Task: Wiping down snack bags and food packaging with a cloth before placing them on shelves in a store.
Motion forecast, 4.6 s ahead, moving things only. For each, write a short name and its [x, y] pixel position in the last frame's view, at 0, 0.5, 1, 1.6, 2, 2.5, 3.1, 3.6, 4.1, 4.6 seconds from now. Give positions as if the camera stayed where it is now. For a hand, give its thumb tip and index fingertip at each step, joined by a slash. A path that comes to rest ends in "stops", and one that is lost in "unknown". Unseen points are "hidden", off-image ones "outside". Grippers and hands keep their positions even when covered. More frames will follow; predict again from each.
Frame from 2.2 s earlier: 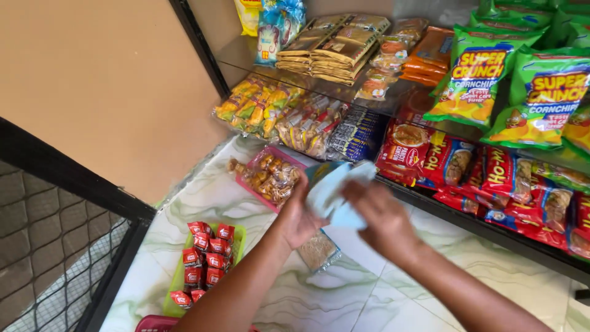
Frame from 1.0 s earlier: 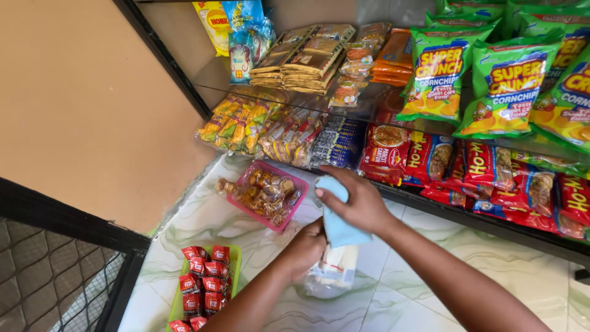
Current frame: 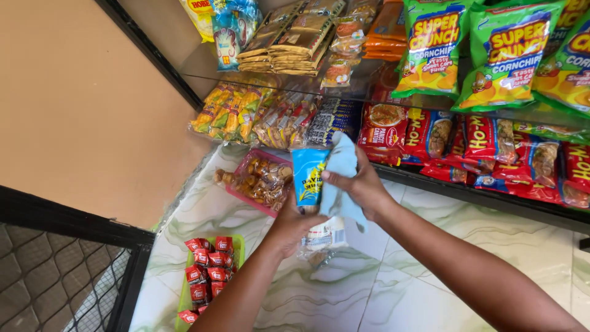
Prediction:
light blue cloth: [341, 180] [332, 203] [348, 188] [351, 163] [378, 144] [340, 172] [309, 193] [321, 199] [337, 177] [336, 181]
blue-labeled misua noodle pack: [315, 196] [299, 173] [302, 180] [319, 202] [318, 207] [317, 212] [287, 168] [276, 164] [276, 167] [294, 168]
left hand: [328, 217]/[316, 181] [316, 203]/[316, 187] [312, 196]/[312, 190] [328, 224]/[325, 208] [312, 228]/[307, 204] [317, 230]/[314, 214] [293, 183]/[295, 177] [284, 178]/[287, 173] [287, 180]/[287, 173] [298, 187]/[297, 176]
right hand: [323, 174]/[336, 146] [317, 192]/[324, 167] [336, 168]/[336, 171] [343, 149]/[343, 145] [371, 136]/[369, 128] [329, 170]/[329, 157] [299, 193]/[302, 173] [307, 208]/[303, 181] [334, 170]/[328, 165] [326, 169]/[322, 165]

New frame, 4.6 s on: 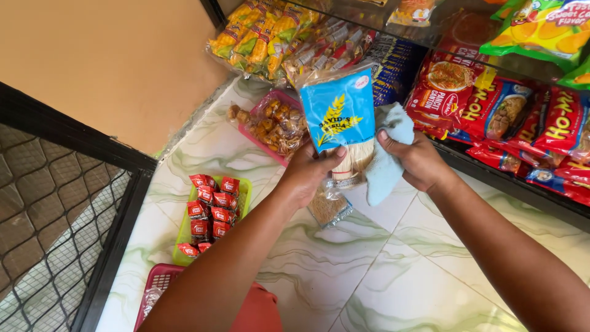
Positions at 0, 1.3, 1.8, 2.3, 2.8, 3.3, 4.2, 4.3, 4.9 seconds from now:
light blue cloth: [388, 152] [437, 112] [397, 179] [414, 164] [436, 163] [391, 175] [405, 158] [411, 140] [387, 142]
blue-labeled misua noodle pack: [341, 126] [369, 179] [356, 194] [369, 165] [371, 165] [371, 216] [363, 149] [368, 118] [339, 140]
left hand: [344, 151]/[341, 137] [363, 196]/[362, 187] [355, 192]/[354, 176] [347, 162]/[345, 144] [343, 159]/[341, 149] [371, 196]/[361, 182] [340, 136]/[334, 121] [338, 114]/[329, 102] [320, 167]/[321, 151]
right hand: [380, 134]/[373, 129] [431, 120]/[433, 100] [403, 180]/[390, 163] [411, 161]/[404, 145] [438, 168]/[429, 147] [377, 181]/[372, 162] [395, 155]/[390, 138] [411, 122]/[400, 117] [379, 138]/[378, 124]

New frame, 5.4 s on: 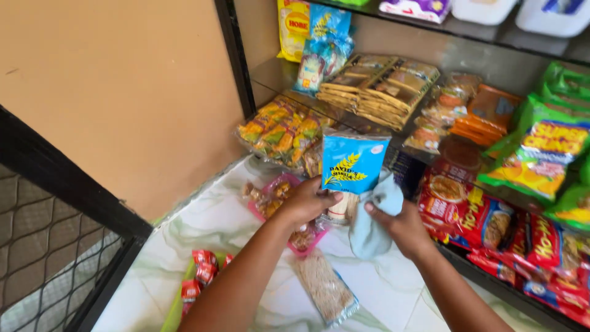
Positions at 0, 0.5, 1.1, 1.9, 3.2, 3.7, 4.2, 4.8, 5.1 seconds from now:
light blue cloth: [375, 217] [336, 165] [293, 86] [308, 91] [309, 267] [316, 284] [356, 249] [374, 175] [375, 185]
blue-labeled misua noodle pack: [350, 175] [293, 119] [274, 31] [296, 37] hidden hidden hidden [327, 50] [327, 50]
blue-labeled misua noodle pack: [324, 289] [324, 289] hidden hidden [307, 269] [304, 288] [327, 255] [348, 200] [345, 196]
left hand: [343, 196]/[345, 185] [293, 143]/[296, 133] [268, 48]/[259, 39] [290, 53]/[282, 37] [285, 150]/[287, 134] [294, 266]/[285, 254] [315, 238]/[313, 223] [371, 214]/[356, 190] [366, 212]/[360, 184]
right hand: [370, 206]/[371, 202] [334, 166]/[334, 150] [287, 82]/[283, 58] [307, 87]/[300, 59] [312, 275]/[308, 259] [310, 277]/[313, 269] [351, 244]/[348, 242] [376, 179]/[377, 167] [369, 188]/[379, 169]

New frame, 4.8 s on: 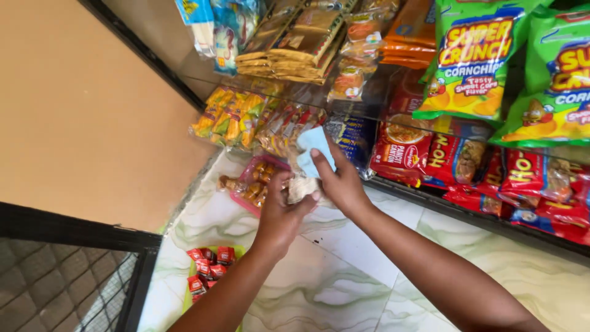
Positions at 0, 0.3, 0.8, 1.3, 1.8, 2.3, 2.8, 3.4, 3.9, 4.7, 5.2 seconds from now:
light blue cloth: [314, 152] [307, 167] [347, 173] [306, 252] [301, 229] [335, 192] [315, 258] [369, 152] [294, 241] [300, 220] [332, 189]
blue-labeled misua noodle pack: [302, 183] [292, 183] [329, 207] [315, 234] [318, 249] [335, 262] [338, 282] [317, 237] [254, 220] [278, 222] [299, 234]
left hand: [314, 197]/[296, 174] [309, 196]/[292, 169] [289, 237]/[291, 217] [329, 248]/[321, 211] [330, 278]/[320, 227] [346, 276]/[342, 243] [349, 281]/[345, 253] [319, 238]/[321, 223] [240, 220]/[253, 206] [295, 243]/[283, 208] [315, 259]/[310, 226]
right hand: [313, 158]/[320, 140] [301, 173]/[307, 148] [342, 189]/[341, 151] [303, 259]/[290, 207] [301, 225]/[318, 179] [326, 189]/[328, 176] [320, 271]/[291, 214] [357, 150]/[367, 140] [286, 255]/[291, 219] [297, 216]/[301, 177] [324, 183]/[317, 168]

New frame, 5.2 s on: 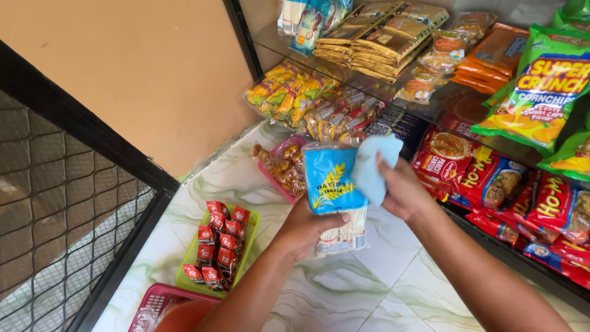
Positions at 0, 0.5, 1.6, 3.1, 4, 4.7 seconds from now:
light blue cloth: [374, 166] [381, 160] [390, 143] [356, 202] [334, 166] [333, 160]
blue-labeled misua noodle pack: [336, 197] [350, 208] [343, 203] [313, 172] [317, 192] [325, 205]
left hand: [347, 220]/[345, 194] [358, 229]/[358, 204] [332, 190]/[344, 192] [283, 162]/[307, 158] [305, 183]/[334, 176] [297, 178]/[338, 177]
right hand: [370, 158]/[364, 146] [376, 158]/[374, 149] [384, 164]/[396, 135] [341, 190]/[337, 185] [318, 196]/[330, 157] [326, 179]/[327, 146]

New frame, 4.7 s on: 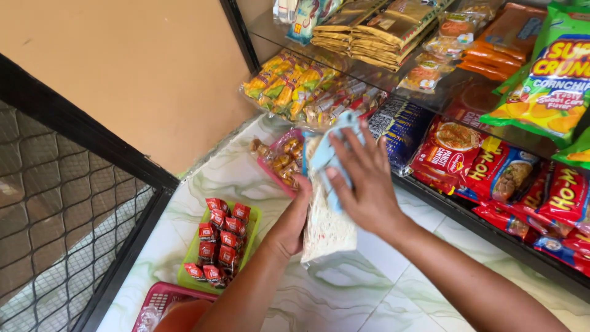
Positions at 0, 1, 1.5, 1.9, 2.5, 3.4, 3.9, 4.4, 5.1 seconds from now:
light blue cloth: [334, 157] [363, 166] [385, 170] [392, 165] [371, 180] [422, 147] [361, 166] [385, 149] [384, 191]
blue-labeled misua noodle pack: [326, 203] [339, 214] [363, 207] [366, 209] [362, 224] [336, 188] [336, 190] [352, 204] [340, 229]
left hand: [297, 176]/[339, 173] [346, 234]/[369, 209] [371, 243]/[365, 201] [366, 237]/[367, 208] [359, 250]/[361, 219] [337, 203]/[333, 188] [333, 199]/[337, 188] [335, 192]/[342, 200] [337, 219]/[365, 223]
right hand: [327, 177]/[327, 142] [359, 165]/[360, 129] [377, 142]/[387, 154] [388, 133]/[399, 155] [356, 165]/[366, 165] [451, 111]/[434, 135] [353, 165]/[362, 136] [376, 144]/[384, 141] [370, 197]/[359, 158]

